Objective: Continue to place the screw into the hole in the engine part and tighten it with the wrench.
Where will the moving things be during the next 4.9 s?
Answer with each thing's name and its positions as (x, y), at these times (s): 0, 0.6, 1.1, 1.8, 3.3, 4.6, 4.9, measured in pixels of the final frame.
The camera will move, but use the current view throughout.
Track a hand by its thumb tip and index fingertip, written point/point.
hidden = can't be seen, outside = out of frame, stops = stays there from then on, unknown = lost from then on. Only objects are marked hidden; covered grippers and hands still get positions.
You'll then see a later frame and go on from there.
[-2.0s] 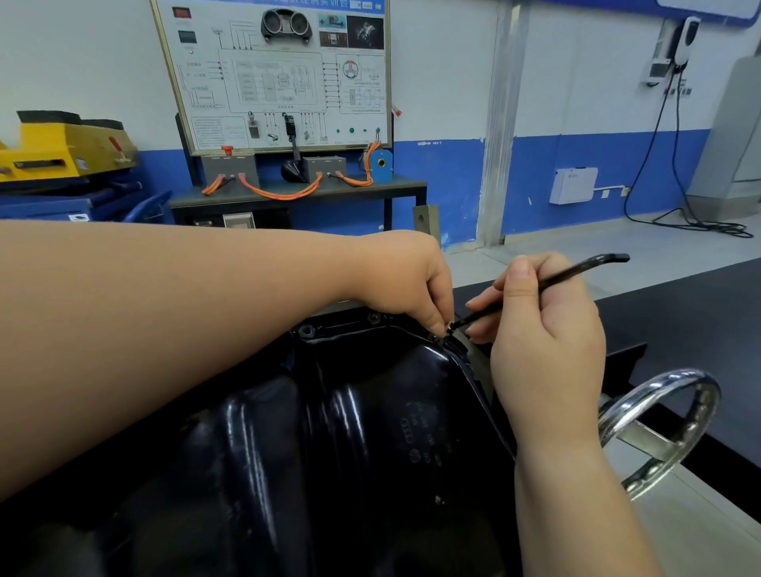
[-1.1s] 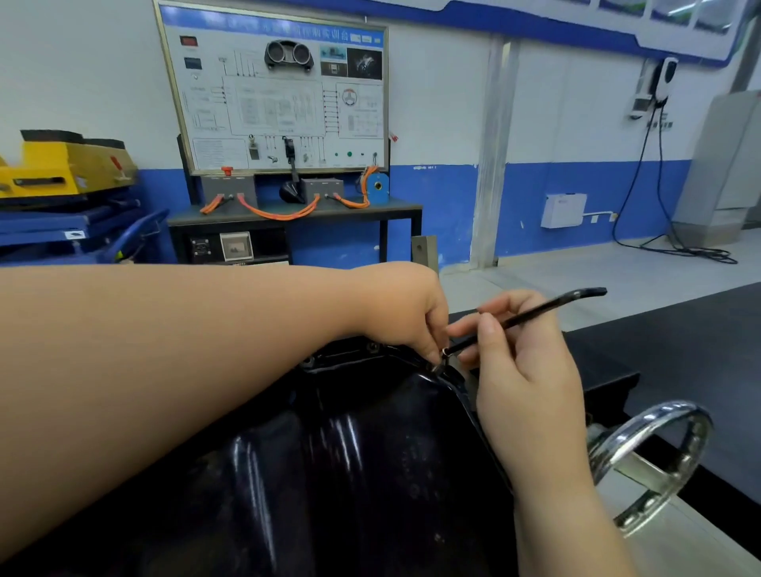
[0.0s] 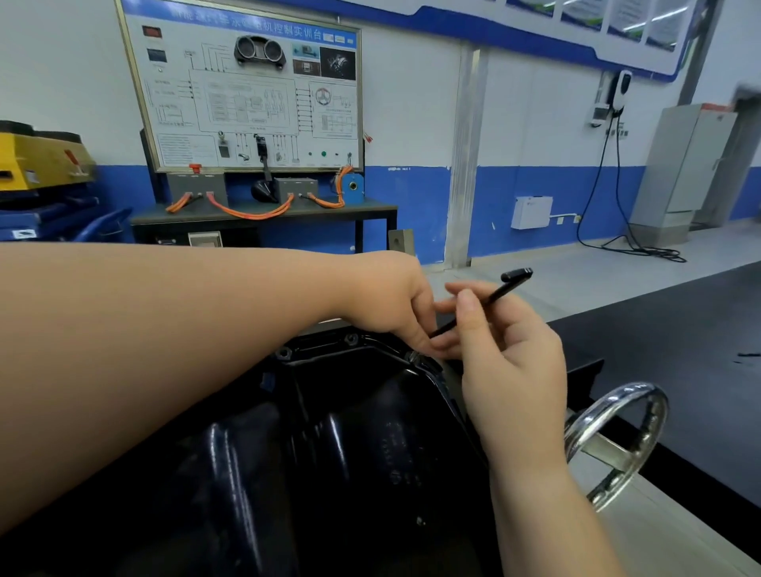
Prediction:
black L-shaped hex wrench: (487, 300) (487, 293) (487, 301) (495, 301) (477, 305) (494, 317) (503, 318)
right hand: (459, 290)/(440, 287) (470, 296)/(462, 288) (453, 299)/(466, 315) (475, 295)/(457, 275) (462, 318)/(446, 284) (465, 323)/(454, 315) (487, 319)/(475, 306)

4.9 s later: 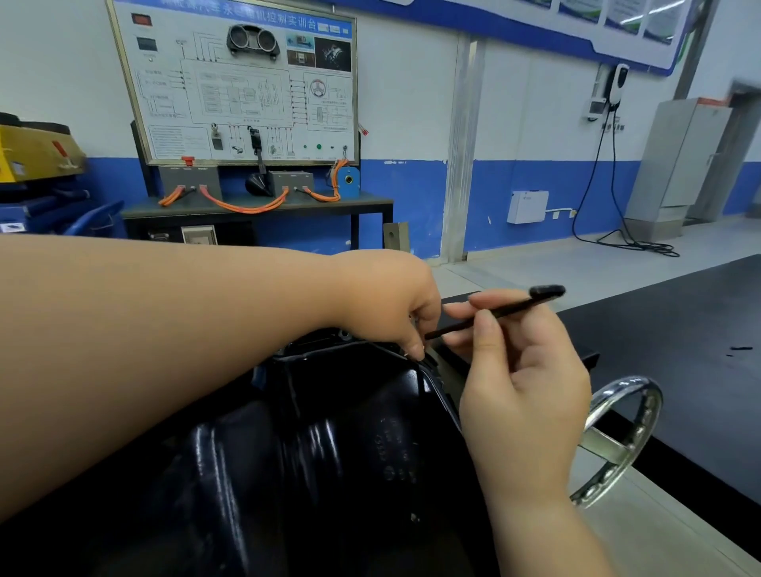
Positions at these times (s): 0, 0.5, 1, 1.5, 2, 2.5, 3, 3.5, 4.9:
black L-shaped hex wrench: (499, 312) (527, 314) (513, 313) (509, 318) (503, 320) (492, 319) (491, 314) (494, 312) (476, 311)
left hand: (429, 349)/(428, 340) (433, 347)/(416, 333) (441, 352)/(400, 332) (434, 354)/(419, 344) (430, 352)/(427, 348) (426, 343)/(435, 349) (429, 347)/(434, 350) (432, 345)/(434, 348) (430, 344)/(430, 342)
right hand: (484, 313)/(471, 299) (510, 310)/(499, 300) (490, 313)/(478, 304) (490, 316)/(477, 308) (483, 320)/(472, 311) (474, 319)/(459, 312) (449, 315)/(452, 317) (455, 308)/(450, 309) (452, 312)/(438, 288)

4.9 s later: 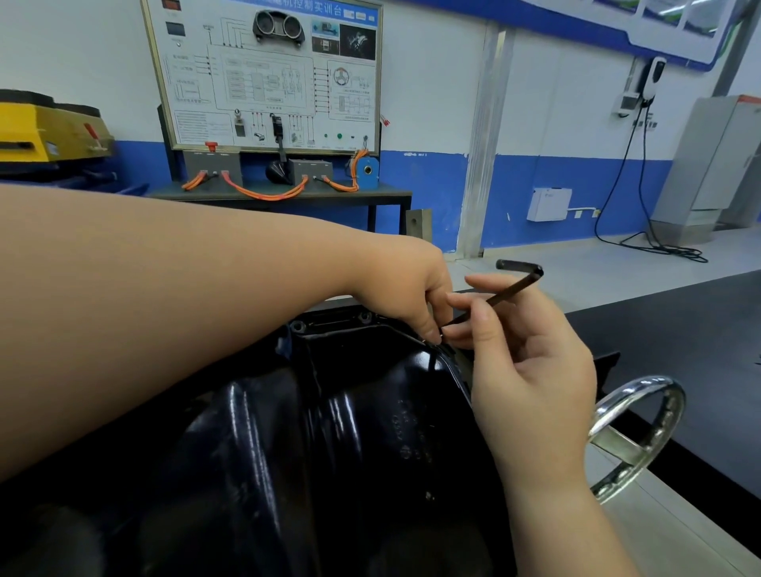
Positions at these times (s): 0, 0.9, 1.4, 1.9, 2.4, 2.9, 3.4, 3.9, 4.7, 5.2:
black L-shaped hex wrench: (499, 297) (509, 300) (502, 299) (515, 301) (518, 303) (509, 305) (518, 306) (506, 306) stops
left hand: (448, 332)/(449, 329) (448, 337)/(444, 331) (448, 337)/(452, 330) (445, 339)/(443, 329) (449, 340)/(445, 328) (451, 338)/(450, 332) (451, 340)/(448, 326) (436, 322)/(451, 331) (438, 333)/(453, 338) (443, 333)/(448, 331)
right hand: (474, 298)/(463, 273) (489, 305)/(470, 288) (472, 303)/(463, 295) (490, 311)/(473, 296) (498, 311)/(479, 294) (471, 305)/(468, 295) (475, 303)/(467, 294) (473, 306)/(467, 293) (466, 303)/(460, 298) (480, 300)/(463, 293)

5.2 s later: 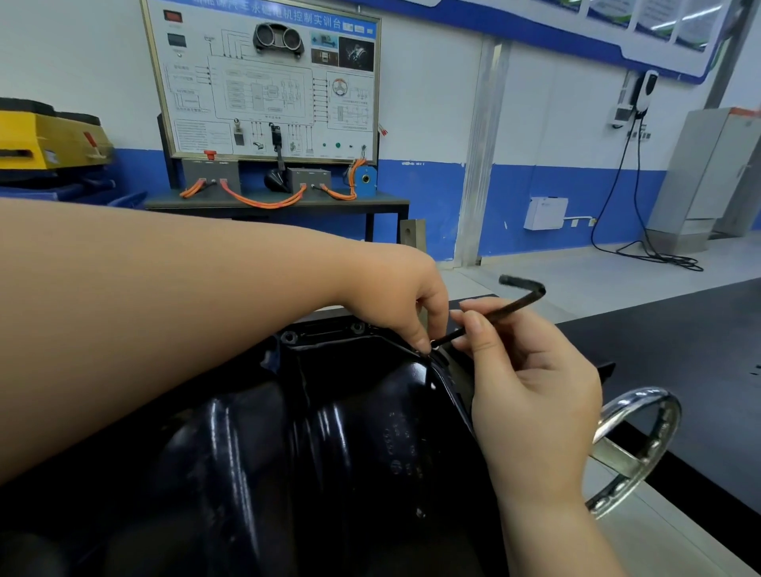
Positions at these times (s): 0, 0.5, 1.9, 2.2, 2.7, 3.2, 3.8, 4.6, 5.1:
black L-shaped hex wrench: (498, 314) (503, 315) (510, 326) (507, 317) (496, 324) (487, 306) (503, 301) (503, 306) (526, 304)
left hand: (436, 344)/(441, 342) (436, 342)/(446, 338) (440, 347)/(440, 344) (439, 346)/(444, 347) (428, 328)/(439, 337) (443, 348)/(440, 343) (455, 352)/(444, 340) stops
right hand: (471, 311)/(455, 304) (451, 315)/(454, 315) (467, 313)/(461, 295) (469, 318)/(453, 304) (450, 311)/(466, 326) (471, 311)/(458, 278) (467, 306)/(468, 301) (463, 296)/(470, 317) (496, 269)/(474, 332)

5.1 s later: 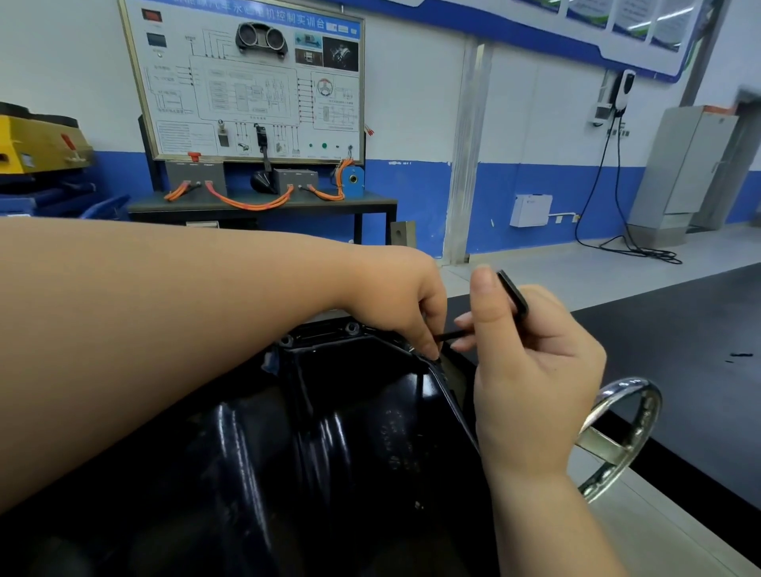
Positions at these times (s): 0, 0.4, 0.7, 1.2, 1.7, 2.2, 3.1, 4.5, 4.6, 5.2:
black L-shaped hex wrench: (514, 302) (525, 289) (465, 298) (474, 289) (474, 287) (478, 298) (497, 300) (485, 289) (484, 294) (487, 300)
left hand: (443, 351)/(440, 349) (441, 349)/(434, 345) (439, 344)/(428, 337) (436, 335)/(424, 328) (440, 329)/(417, 315) (436, 335)/(425, 322) (448, 344)/(442, 338) (441, 344)/(432, 333) (447, 350)/(440, 337) (442, 343)/(435, 332)
right hand: (486, 270)/(466, 330) (500, 255)/(504, 262) (479, 277)/(434, 268) (440, 303)/(437, 289) (451, 303)/(435, 275) (430, 301)/(463, 324) (450, 292)/(453, 303) (438, 308)/(430, 286) (437, 307)/(437, 289) (435, 298)/(455, 311)

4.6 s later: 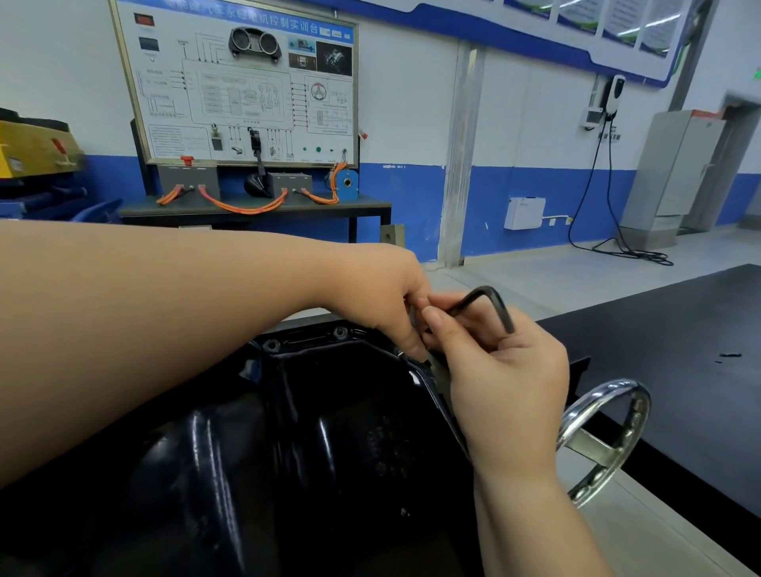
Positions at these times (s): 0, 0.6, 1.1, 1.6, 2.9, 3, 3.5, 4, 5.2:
black L-shaped hex wrench: (471, 297) (474, 303) (482, 304) (485, 309) (473, 296) (472, 299) (475, 293) (463, 304) (471, 299)
left hand: (436, 354)/(428, 341) (431, 346)/(423, 336) (433, 343)/(439, 337) (455, 348)/(451, 335) (444, 343)/(436, 335) (447, 344)/(433, 333) (443, 342)/(423, 331) (447, 349)/(433, 337) (445, 349)/(430, 335)
right hand: (424, 310)/(423, 292) (422, 301)/(441, 315) (443, 303)/(452, 308) (440, 299)/(454, 320) (439, 310)/(434, 295) (432, 310)/(437, 309) (437, 306)/(425, 290) (428, 307)/(437, 314) (430, 306)/(447, 320)

